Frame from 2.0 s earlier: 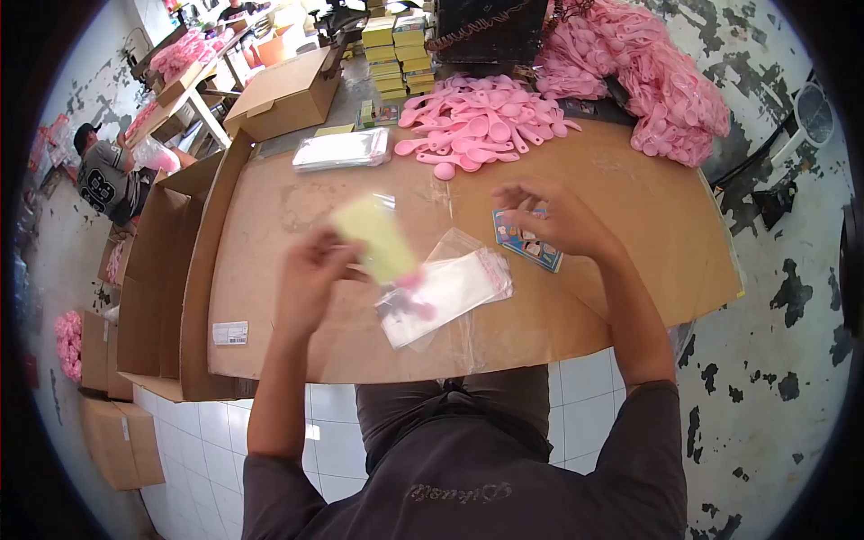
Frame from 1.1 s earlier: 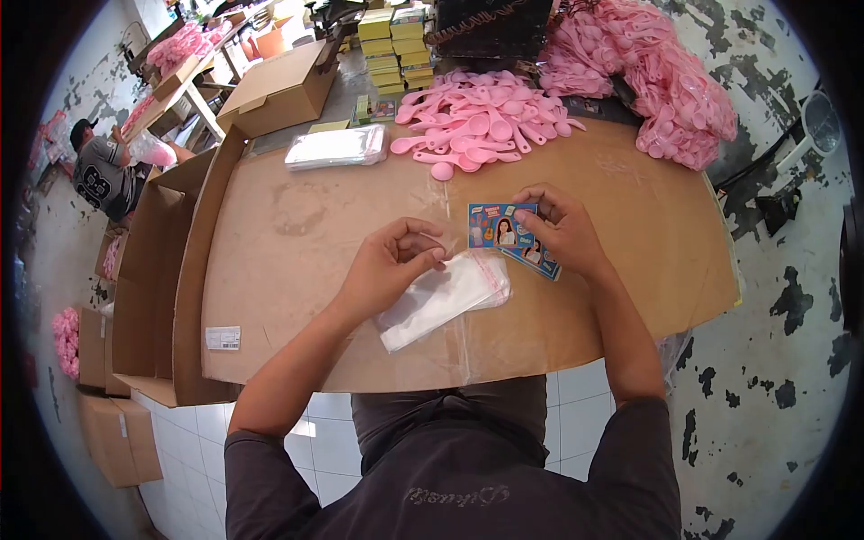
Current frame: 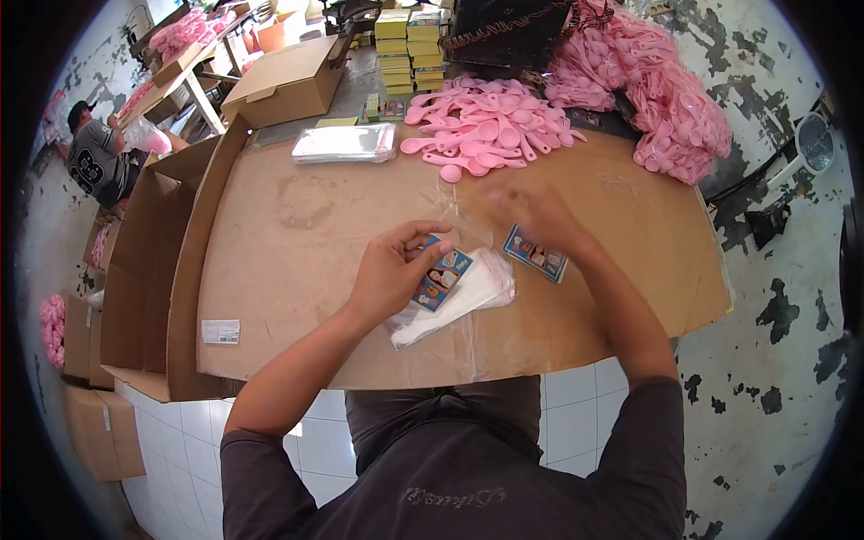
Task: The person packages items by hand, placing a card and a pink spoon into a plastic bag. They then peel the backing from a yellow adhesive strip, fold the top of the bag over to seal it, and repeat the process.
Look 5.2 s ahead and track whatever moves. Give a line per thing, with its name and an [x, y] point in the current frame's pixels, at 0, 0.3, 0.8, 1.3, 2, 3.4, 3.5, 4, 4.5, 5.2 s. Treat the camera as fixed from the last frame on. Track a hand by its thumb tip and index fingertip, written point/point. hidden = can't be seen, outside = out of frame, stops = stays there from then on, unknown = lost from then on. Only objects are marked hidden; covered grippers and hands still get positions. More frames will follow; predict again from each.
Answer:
blue picture card with yellow back: [441, 277] [438, 273] [442, 270] [439, 296] [426, 313] [480, 300] [474, 298] [455, 263] [466, 265] [467, 259]
clear plastic bag: [435, 286] [431, 280] [434, 280] [435, 296] [425, 308] [474, 303] [470, 299] [452, 267] [466, 266] [468, 260]
pink plastic spoon: hidden [492, 174] [487, 218] [493, 256] [427, 301] hidden hidden [467, 229] [470, 228] [475, 227]
left hand: [447, 247]/[448, 229] [442, 247]/[446, 231] [448, 246]/[449, 227] [456, 262]/[460, 249] [441, 267]/[467, 252] [489, 256]/[487, 214] [487, 256]/[488, 221] [446, 214]/[452, 216] [449, 223]/[453, 224] [444, 226]/[446, 221]
right hand: [496, 200]/[486, 188] [505, 183]/[498, 166] [513, 219]/[496, 212] [503, 242]/[489, 238] [484, 287]/[460, 263] [496, 218]/[497, 204] [520, 188]/[525, 175] [650, 185]/[649, 171] [480, 232]/[474, 222] [489, 228]/[478, 223]

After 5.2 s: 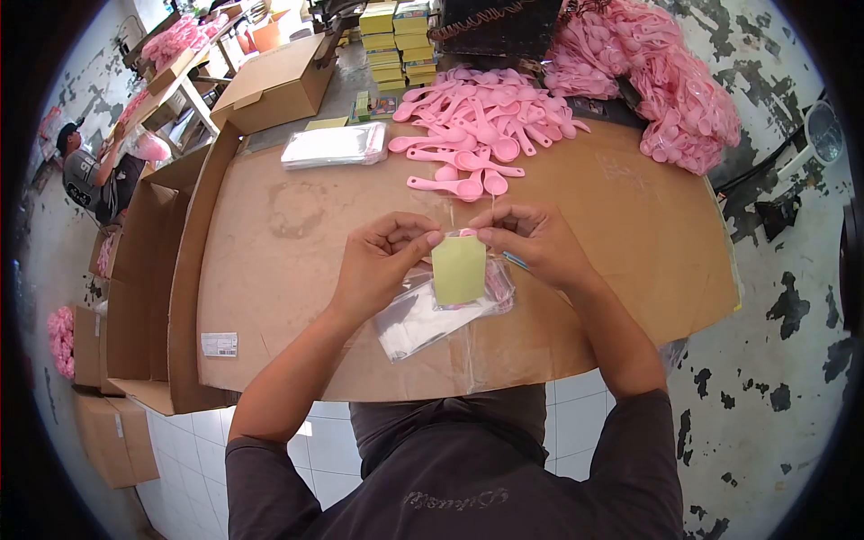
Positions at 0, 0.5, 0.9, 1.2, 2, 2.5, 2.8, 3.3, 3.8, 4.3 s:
blue picture card with yellow back: [516, 259] [516, 259] [516, 259] [516, 259] [516, 259] [543, 252] [493, 289] [496, 271] [500, 244] [488, 279]
clear plastic bag: hidden hidden hidden hidden hidden [441, 297] [437, 296] [414, 286] [427, 294] [444, 298]
left hand: [434, 235]/[436, 229] [424, 250]/[436, 237] [430, 249]/[436, 236] [431, 242]/[435, 229] [303, 249]/[309, 225] [442, 282]/[437, 268] [444, 270]/[443, 252] [412, 234]/[424, 227] [443, 256]/[449, 258] [456, 274]/[460, 270]
right hand: [482, 236]/[472, 230] [492, 242]/[478, 237] [493, 242]/[480, 238] [485, 251]/[471, 222] [546, 238]/[548, 217] [545, 229]/[543, 218] [507, 280]/[501, 272] [499, 270]/[496, 257] [505, 240]/[502, 214] [493, 268]/[481, 250]

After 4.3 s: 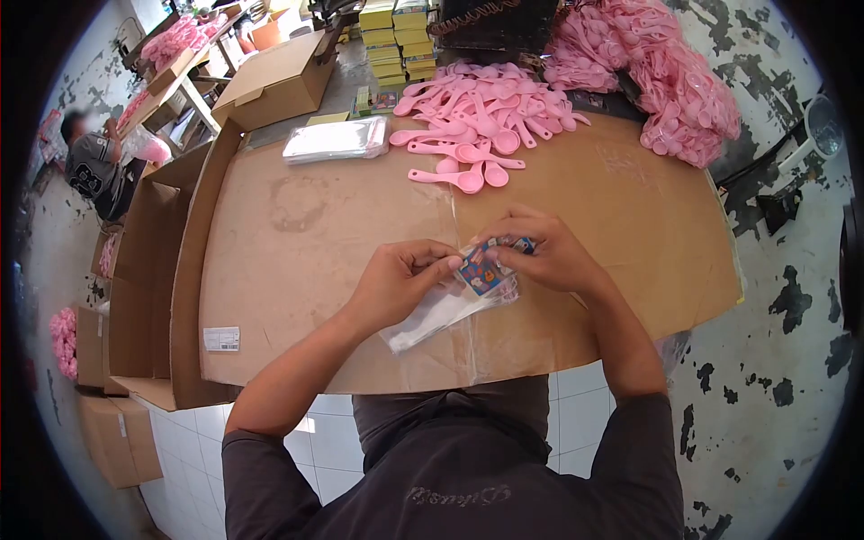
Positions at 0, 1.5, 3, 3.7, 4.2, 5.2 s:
blue picture card with yellow back: [489, 266] [397, 292] hidden [417, 343] [400, 288] [449, 261]
clear plastic bag: [445, 288] [425, 285] [432, 304] [439, 303] [428, 272] [455, 268]
pink plastic spoon: hidden [469, 196] hidden [427, 335] [434, 306] [464, 302]
left hand: [457, 264]/[461, 260] [439, 248]/[440, 229] [461, 261]/[459, 204] [455, 259]/[453, 227] [425, 231]/[435, 216] [431, 234]/[438, 225]
right hand: [494, 257]/[482, 239] [474, 199]/[459, 161] [487, 219]/[487, 206] [490, 189]/[484, 181] [650, 153]/[650, 135] [476, 233]/[470, 224]

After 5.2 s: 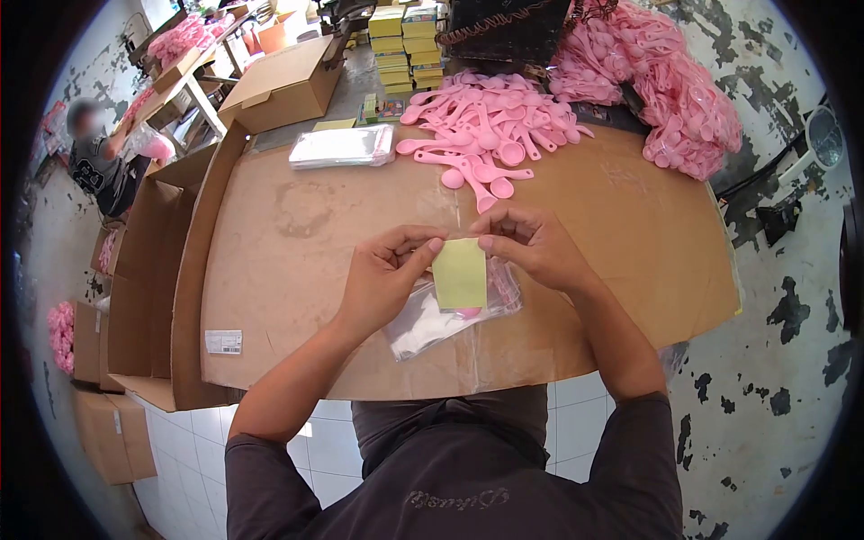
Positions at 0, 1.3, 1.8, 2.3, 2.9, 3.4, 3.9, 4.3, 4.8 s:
blue picture card with yellow back: [460, 274] [463, 278] [292, 238] hidden hidden hidden hidden hidden hidden
clear plastic bag: [460, 278] [464, 284] [304, 240] hidden hidden hidden hidden hidden hidden
pink plastic spoon: [468, 312] [474, 319] [345, 242] hidden hidden hidden hidden hidden hidden
blue picture card with yellow back: [534, 274] [534, 274] [534, 274] [546, 255] [526, 248] [505, 277] [489, 277] [434, 285] [433, 289]
clear plastic bag: hidden hidden hidden [454, 306] [450, 294] [432, 282] [447, 303] [435, 299] [438, 289]
left hand: [438, 245]/[445, 235] [436, 254]/[439, 239] [278, 257]/[284, 237] [453, 282]/[450, 259] [454, 271]/[450, 264] [436, 245]/[439, 226] [457, 270]/[461, 230] [444, 259]/[444, 221] [446, 251]/[450, 230]
right hand: [482, 244]/[476, 236] [485, 271]/[467, 234] [526, 243]/[519, 213] [550, 250]/[551, 227] [540, 244]/[536, 233] [509, 265]/[506, 256] [501, 258]/[489, 235] [482, 271]/[473, 255] [516, 179]/[508, 166]

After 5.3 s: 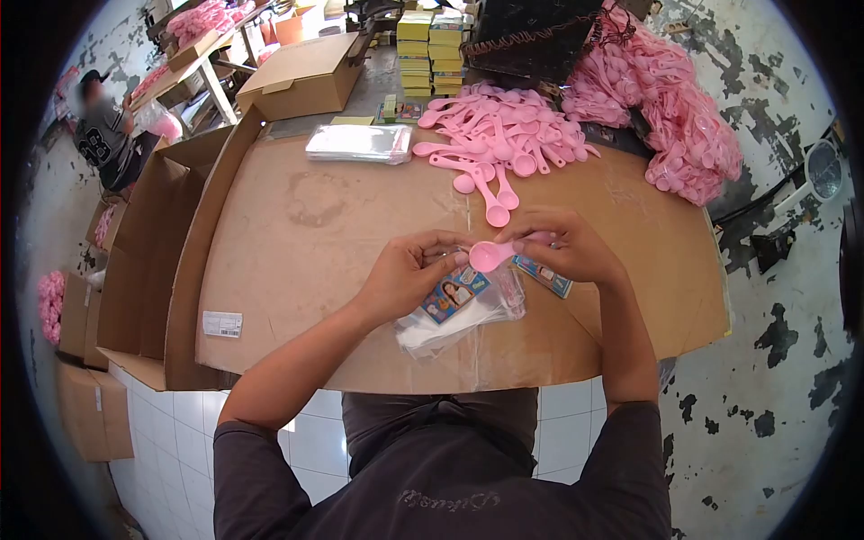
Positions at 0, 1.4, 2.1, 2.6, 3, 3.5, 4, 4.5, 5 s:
blue picture card with yellow back: [454, 293] [477, 295] [467, 292] [472, 284] [479, 269] [483, 277] [484, 284] [483, 268] [187, 175]
clear plastic bag: [451, 297] [474, 297] [466, 294] [471, 286] [479, 273] [481, 280] [481, 287] [481, 271] [179, 159]
pink plastic spoon: [508, 250] [467, 331] [460, 330] [472, 319] [484, 306] [479, 311] [480, 323] [481, 303] [176, 163]
left hand: [465, 257]/[472, 245] [465, 254]/[478, 231] [457, 256]/[469, 235] [455, 245]/[466, 222] [455, 237]/[461, 212] [459, 252]/[467, 241] [459, 249]/[468, 245] [459, 238]/[470, 217] [344, 220]/[362, 199]
right hand: [519, 249]/[506, 236] [507, 226]/[507, 212] [599, 213]/[597, 219] [578, 219]/[574, 202] [491, 248]/[482, 233] [506, 245]/[496, 240] [506, 256]/[498, 250] [500, 271]/[489, 247] [556, 254]/[557, 229]

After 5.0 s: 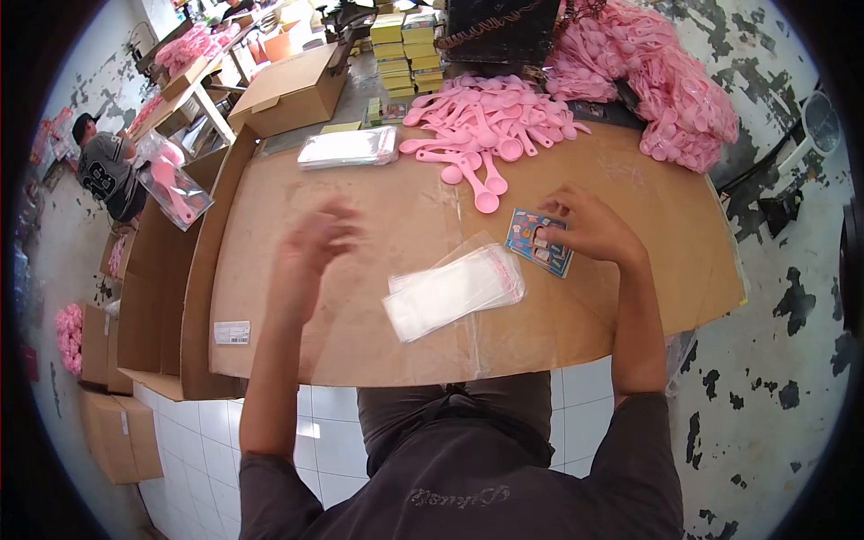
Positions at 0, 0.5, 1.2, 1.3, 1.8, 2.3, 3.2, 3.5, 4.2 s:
blue picture card with yellow back: [539, 240] [540, 225] [463, 241] [453, 254] [397, 269] [390, 274] [375, 287] [325, 309] [278, 330]
clear plastic bag: [445, 281] [448, 279] [445, 285] [447, 287] [426, 276] [431, 287] [427, 285] [415, 297] [437, 288]
pink plastic spoon: [478, 188] [478, 188] [478, 188] [478, 188] [476, 191] [490, 207] [434, 282] [424, 294] [467, 247]
left hand: [327, 220]/[345, 199] [459, 257]/[451, 250] [464, 256]/[467, 233] [464, 257]/[468, 233] [442, 231]/[445, 215] [450, 247]/[453, 222] [437, 223]/[442, 226] [443, 229]/[461, 231] [459, 247]/[459, 209]
right hand: [547, 233]/[547, 208] [549, 219]/[548, 208] [494, 245]/[490, 235] [481, 246]/[478, 237] [476, 189]/[474, 171] [487, 203]/[487, 153] [470, 241]/[467, 222] [457, 255]/[445, 247] [463, 218]/[459, 196]

